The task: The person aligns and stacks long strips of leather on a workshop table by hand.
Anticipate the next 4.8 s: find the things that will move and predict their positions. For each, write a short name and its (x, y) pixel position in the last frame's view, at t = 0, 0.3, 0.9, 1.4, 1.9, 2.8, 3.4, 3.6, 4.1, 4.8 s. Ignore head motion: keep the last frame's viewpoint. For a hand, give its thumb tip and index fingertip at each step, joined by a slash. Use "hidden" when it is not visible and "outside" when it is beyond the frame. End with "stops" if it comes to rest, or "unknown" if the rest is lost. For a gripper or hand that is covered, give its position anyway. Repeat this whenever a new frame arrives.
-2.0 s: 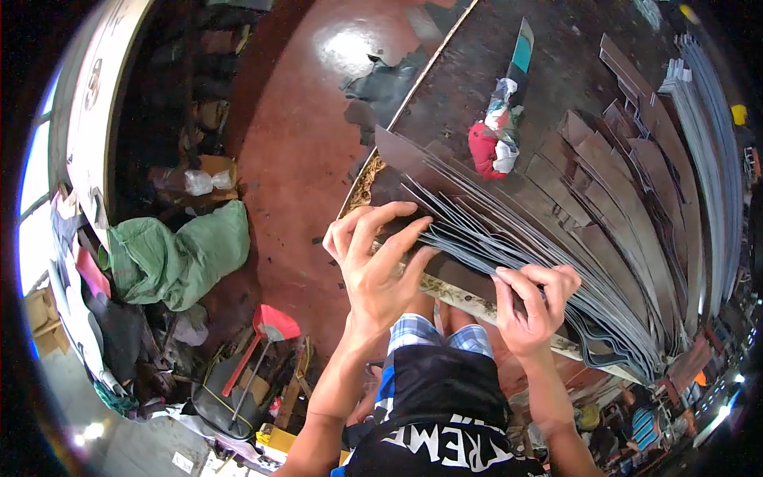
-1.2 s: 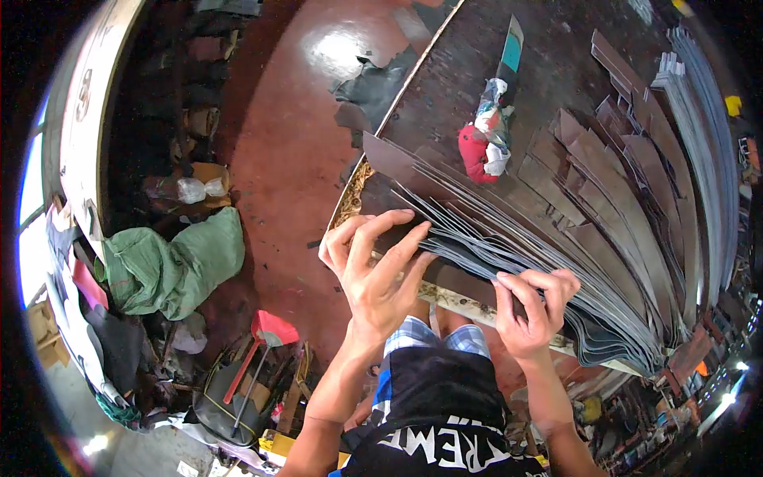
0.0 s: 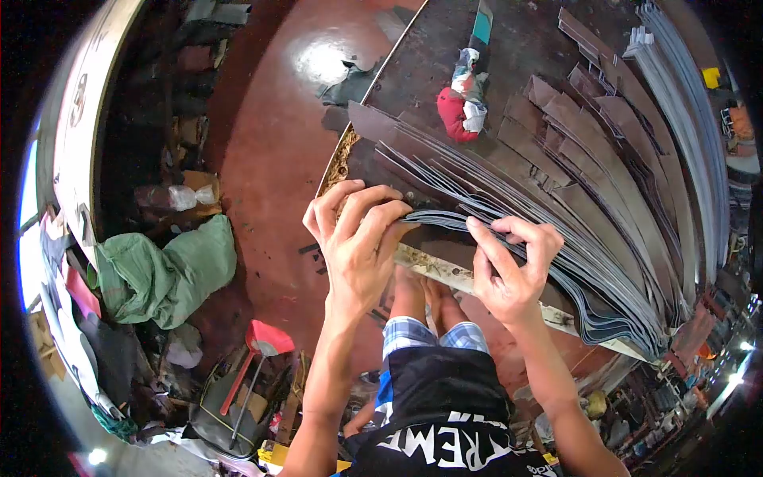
bunch of long leather strips: (525, 250) (523, 251) (515, 254) (515, 253) (514, 249) (512, 248) (511, 238) (510, 238) (510, 239) (516, 244)
left hand: (404, 224)/(402, 210) (409, 223)/(400, 207) (398, 229)/(396, 194) (404, 230)/(399, 207) (398, 226)/(397, 209) (403, 226)/(403, 210) (401, 222)/(400, 206) (399, 220)/(398, 203) (403, 217)/(399, 189) (402, 221)/(408, 205)
right hand: (485, 246)/(471, 220) (482, 246)/(469, 225) (477, 253)/(463, 235) (476, 254)/(462, 237) (469, 257)/(460, 230) (479, 255)/(467, 229) (481, 246)/(470, 218) (479, 243)/(470, 217) (478, 248)/(469, 218) (476, 251)/(471, 220)

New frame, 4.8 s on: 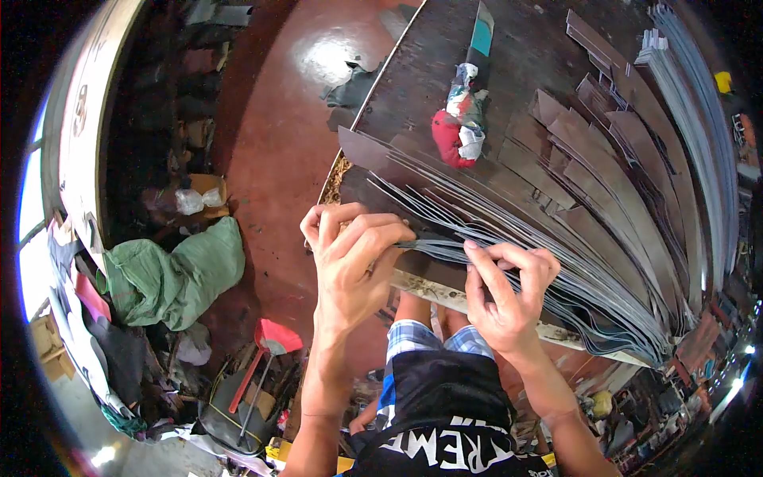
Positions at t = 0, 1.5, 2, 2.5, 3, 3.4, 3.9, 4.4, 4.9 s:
bunch of long leather strips: (513, 272) (523, 271) (525, 271) (523, 270) (526, 268) (524, 269) (530, 265) (527, 265) (534, 275)
left hand: (398, 246)/(402, 233) (421, 259)/(434, 239) (431, 257)/(439, 244) (434, 260)/(444, 234) (433, 259)/(458, 238) (435, 258)/(452, 249) (428, 256)/(434, 242) (424, 258)/(434, 250) (425, 262)/(437, 256)
right hand: (474, 275)/(467, 247) (501, 289)/(509, 272) (502, 290)/(511, 274) (503, 289)/(511, 272) (503, 287)/(511, 271) (504, 287)/(509, 272) (511, 286)/(511, 269) (508, 294)/(507, 272) (510, 283)/(513, 267)

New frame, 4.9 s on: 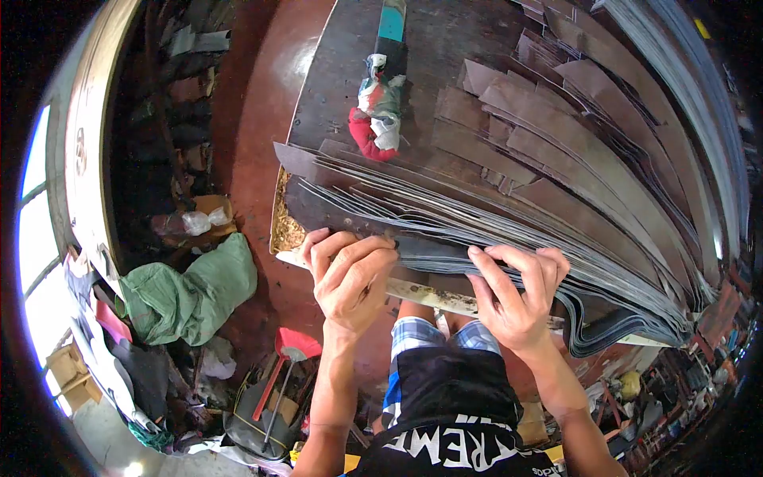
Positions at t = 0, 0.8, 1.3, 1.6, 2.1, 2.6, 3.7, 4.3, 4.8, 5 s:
left hand: (384, 259)/(387, 252) (388, 256)/(388, 247) (395, 257)/(396, 250) (394, 257)/(395, 252) (388, 263)/(393, 264) (391, 259)/(397, 260) (406, 255)/(411, 249) (409, 269)/(428, 250) (407, 270)/(421, 261) (408, 273)/(422, 263)
right hand: (478, 273)/(471, 256) (480, 276)/(483, 265) (486, 278)/(489, 266) (485, 277)/(485, 270) (483, 275)/(483, 268) (486, 278)/(485, 269) (494, 281)/(496, 271) (494, 281)/(494, 272) (492, 285)/(499, 268) (502, 275)/(506, 257)

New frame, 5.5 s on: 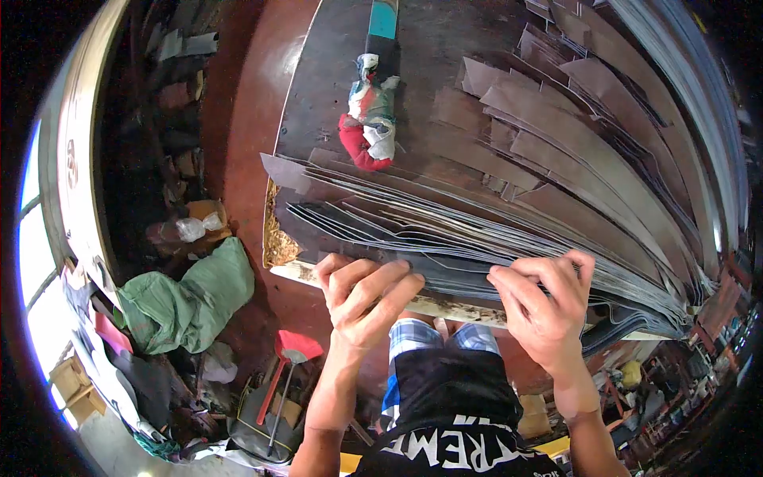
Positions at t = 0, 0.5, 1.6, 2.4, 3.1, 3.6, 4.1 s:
bunch of long leather strips: (494, 268) (486, 262) (474, 265) (477, 260) (421, 246) (398, 245) (388, 251)
left hand: (403, 287)/(417, 278) (408, 292)/(419, 278) (398, 271)/(408, 261) (386, 286)/(373, 257) (307, 212)/(292, 198) (301, 215)/(294, 192) (302, 204)/(303, 181)
right hand: (500, 280)/(497, 274) (482, 288)/(473, 273) (468, 292)/(456, 274) (464, 287)/(458, 266) (425, 268)/(415, 249) (395, 269)/(376, 246) (392, 268)/(379, 248)

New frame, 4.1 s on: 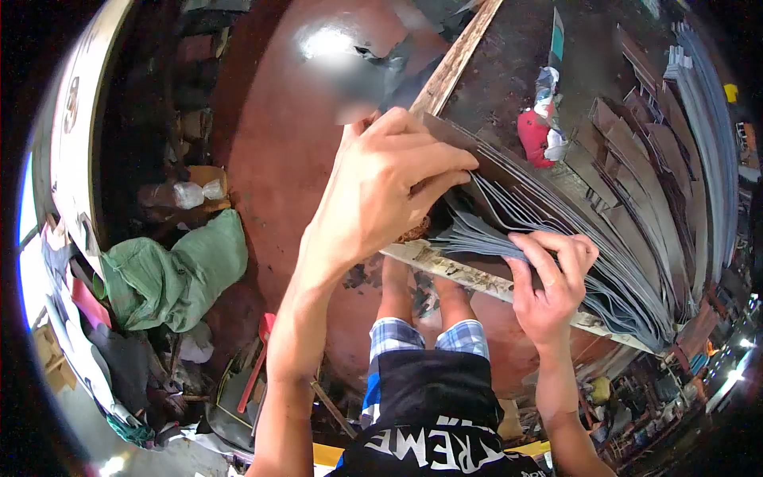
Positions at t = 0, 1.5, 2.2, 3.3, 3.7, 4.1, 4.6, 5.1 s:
bunch of long leather strips: (536, 241) (557, 256) (545, 240) (550, 221) (556, 231) (555, 236) (552, 244) (552, 242)
left hand: (451, 180)/(465, 157) (438, 235)/(454, 212) (427, 225)/(441, 201) (439, 221)/(450, 178) (433, 223)/(445, 190) (427, 229)/(444, 202) (429, 232)/(445, 207) (428, 226)/(444, 195)
right hand: (510, 257)/(513, 237) (525, 234)/(536, 213) (503, 216)/(508, 197) (505, 230)/(507, 196) (514, 231)/(519, 200) (512, 235)/(519, 210) (492, 257)/(500, 220) (515, 239)/(513, 218)

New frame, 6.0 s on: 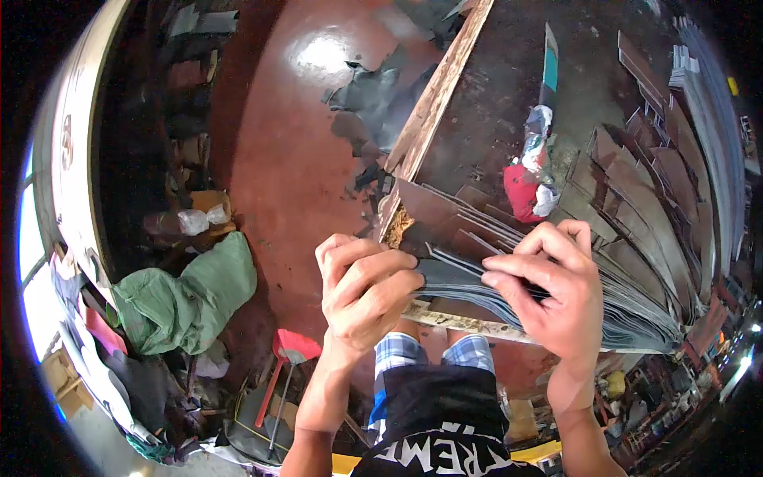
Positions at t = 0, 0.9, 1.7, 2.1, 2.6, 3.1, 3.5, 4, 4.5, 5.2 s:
bunch of long leather strips: (534, 292) (501, 302) (526, 293) (525, 291) (523, 291) (523, 294) (547, 299) (576, 327) (599, 335) (587, 334)
left hand: (413, 283)/(412, 273) (416, 277)/(414, 262) (412, 283)/(414, 269) (416, 278)/(419, 271) (417, 282)/(420, 279) (421, 284)/(430, 271) (418, 285)/(428, 273) (410, 273)/(423, 272) (407, 274)/(420, 264) (405, 277)/(420, 266)
right hand: (489, 278)/(496, 264) (486, 255)/(487, 246) (474, 282)/(479, 271) (479, 277)/(482, 267) (482, 267)/(488, 260) (476, 270)/(485, 259) (463, 279)/(468, 268) (475, 288)/(480, 276) (497, 277)/(503, 269) (495, 289)/(490, 283)

